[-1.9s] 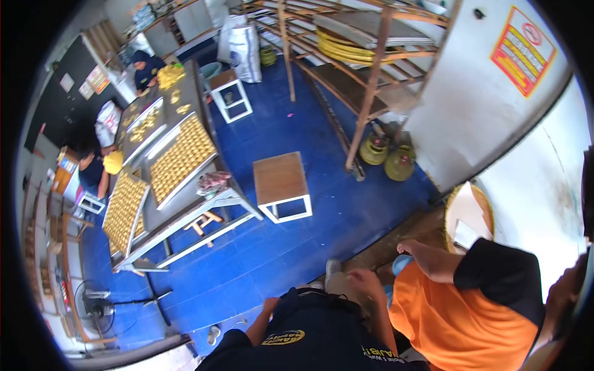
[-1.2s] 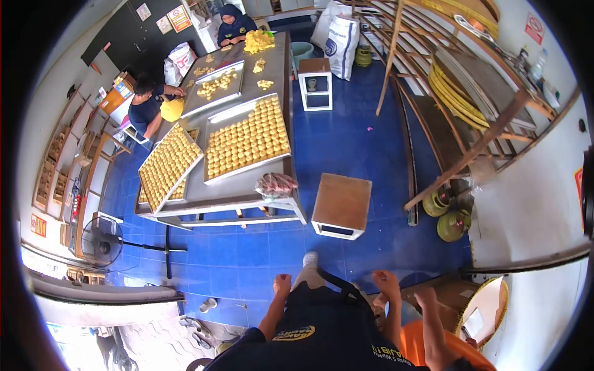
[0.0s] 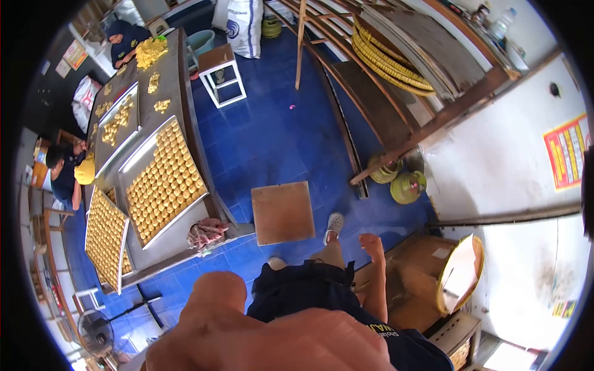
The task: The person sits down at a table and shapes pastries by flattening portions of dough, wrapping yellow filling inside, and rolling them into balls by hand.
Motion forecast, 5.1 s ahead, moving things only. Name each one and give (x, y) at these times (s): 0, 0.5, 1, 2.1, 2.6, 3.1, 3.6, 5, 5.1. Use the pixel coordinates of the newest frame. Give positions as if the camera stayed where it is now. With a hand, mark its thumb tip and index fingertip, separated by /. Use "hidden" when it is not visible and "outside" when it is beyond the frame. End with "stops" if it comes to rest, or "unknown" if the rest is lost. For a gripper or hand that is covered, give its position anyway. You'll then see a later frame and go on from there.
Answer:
red and white cloth: (207, 234) (207, 234) (410, 7) hidden hidden hidden hidden hidden hidden
left hand: outside (503, 73)/(514, 96) (470, 10)/(501, 46) outside (212, 71)/(208, 79) (179, 87)/(178, 92) (169, 84)/(170, 86) (167, 75)/(167, 76) (166, 70)/(164, 72)
right hand: (361, 237)/(360, 237) (404, 198)/(403, 202) (392, 175)/(391, 174) (304, 64)/(304, 66) (266, 40)/(266, 42) (207, 47)/(208, 48) (179, 49)/(177, 48) (173, 49)/(168, 46) (171, 49)/(164, 46)

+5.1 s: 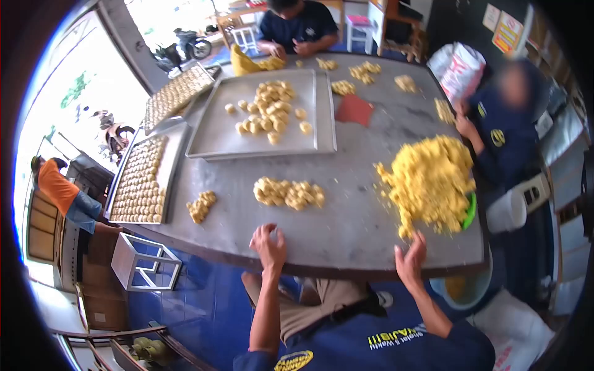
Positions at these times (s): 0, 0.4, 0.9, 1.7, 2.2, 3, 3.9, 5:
small pale dough piece: hidden hidden (317, 182) hidden hidden hidden (344, 234) hidden
left hand: (280, 231)/(275, 226) (322, 200)/(318, 186) (322, 184)/(318, 177) (322, 194)/(322, 193) (340, 232)/(342, 221) (354, 212)/(351, 205) (349, 236)/(348, 235) (341, 227)/(345, 234)
right hand: (397, 249)/(414, 233) (399, 233)/(405, 217) (405, 226)/(407, 213) (408, 229)/(408, 219) (407, 230)/(405, 222) (409, 257)/(400, 248) (356, 244)/(353, 235) (400, 225)/(402, 214)

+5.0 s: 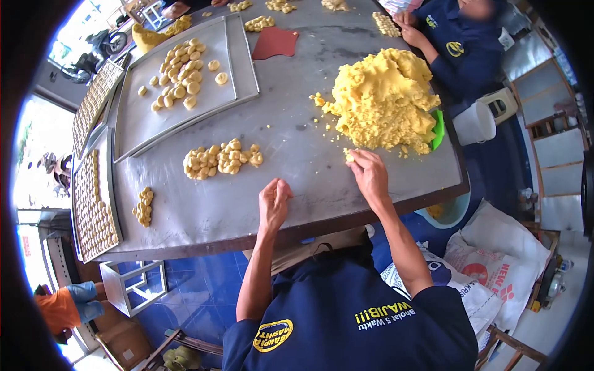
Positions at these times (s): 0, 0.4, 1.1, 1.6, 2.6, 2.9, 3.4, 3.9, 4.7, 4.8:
small pale dough piece: hidden hidden (290, 194) (206, 121) hidden hidden hidden hidden hidden hidden
small pale dough piece: hidden hidden hidden hidden hidden hidden (289, 185) (313, 174) (298, 193) (299, 196)
left hand: (285, 182)/(292, 187) (298, 188)/(297, 184) (288, 155)/(281, 154) (234, 158)/(221, 144) (304, 157)/(293, 150) (290, 158)/(286, 154) (284, 189)/(279, 183) (308, 178)/(310, 172) (310, 194)/(303, 185) (311, 194)/(305, 186)
right hand: (356, 160)/(356, 147) (364, 140)/(369, 129) (366, 157)/(362, 148) (365, 158)/(366, 144) (372, 165)/(366, 152) (377, 183)/(372, 163) (330, 149)/(326, 143) (321, 187)/(318, 174) (302, 190)/(302, 174) (303, 189)/(302, 173)

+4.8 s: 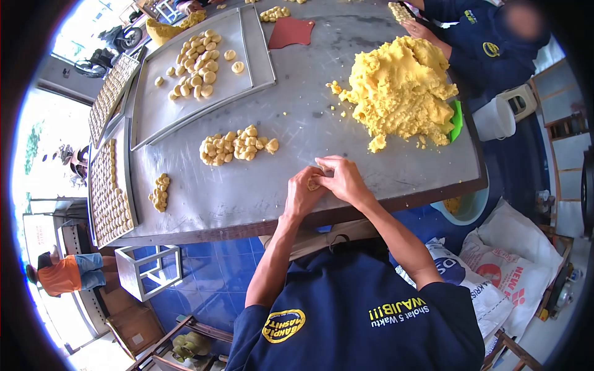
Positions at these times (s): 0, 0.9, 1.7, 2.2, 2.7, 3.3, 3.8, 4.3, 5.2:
small pale dough piece: (314, 183) (309, 168) (298, 177) (269, 167) hidden hidden hidden hidden hidden
small pale dough piece: (272, 146) (272, 146) (272, 146) (272, 146) (282, 143) (299, 138) (287, 139) (288, 154) (288, 154)
lump of yellow filling: hidden hidden hidden hidden hidden hidden hidden (357, 161) (375, 156)
left hand: (326, 181)/(320, 173) (302, 158)/(314, 157) (292, 141)/(288, 144) (273, 172)/(266, 154) (279, 144)/(282, 139) (299, 131)/(302, 139) (293, 134)/(290, 131) (285, 178)/(289, 153) (327, 150)/(318, 143)
right hand: (318, 176)/(317, 160) (377, 133)/(380, 121) (378, 152)/(378, 146) (383, 153)/(374, 124) (380, 166)/(373, 146) (392, 144)/(388, 130) (385, 147)/(382, 135) (367, 174)/(354, 160) (373, 166)/(371, 151)

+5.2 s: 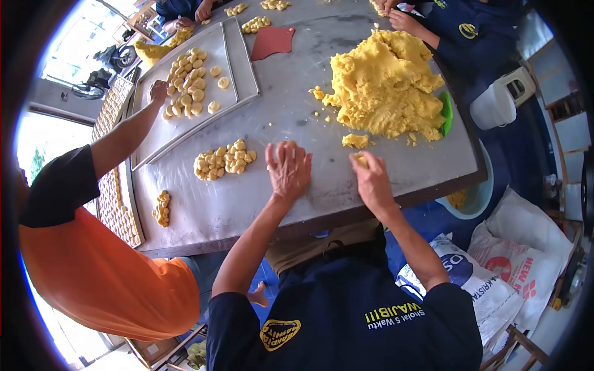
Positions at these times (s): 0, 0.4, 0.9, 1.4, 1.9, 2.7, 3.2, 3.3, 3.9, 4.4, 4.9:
small pale dough piece: hidden (304, 192) (309, 189) (320, 180) (305, 189) hidden hidden hidden (296, 191) hidden hidden
lump of yellow filling: hidden hidden hidden hidden hidden (345, 142) (362, 135) (360, 144) hidden hidden hidden
left hand: (311, 158)/(302, 152) (316, 157)/(310, 148) (303, 181)/(295, 170) (310, 179)/(315, 173) (313, 188)/(307, 182) (292, 174)/(302, 181) (300, 184)/(300, 181) (291, 184)/(292, 181) (289, 158)/(287, 156) (268, 164)/(265, 143) (295, 184)/(289, 180)
right hand: (360, 170)/(356, 154) (376, 152)/(371, 138) (388, 170)/(378, 151) (327, 187)/(322, 170) (310, 192)/(303, 184) (354, 143)/(348, 136) (370, 139)/(364, 129) (361, 144)/(362, 129) (336, 162)/(336, 160) (349, 151)/(355, 131) (363, 159)/(362, 139)

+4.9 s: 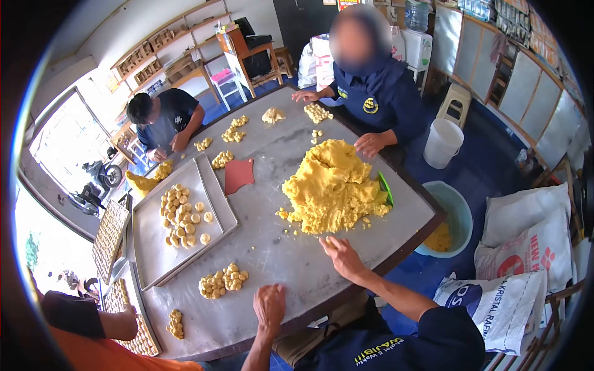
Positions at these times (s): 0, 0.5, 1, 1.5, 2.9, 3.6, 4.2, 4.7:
left hand: (282, 288)/(277, 286) (283, 267)/(277, 260) (273, 277)/(267, 272) (280, 280)/(281, 278) (274, 281)/(286, 289) (279, 286)/(276, 280) (276, 282)/(273, 273) (246, 275)/(245, 265)
right hand: (330, 254)/(323, 240) (336, 246)/(333, 235) (349, 259)/(338, 244) (325, 268)/(319, 256) (323, 248)/(318, 240) (335, 253)/(328, 245) (334, 252)/(328, 245) (339, 243)/(331, 226)

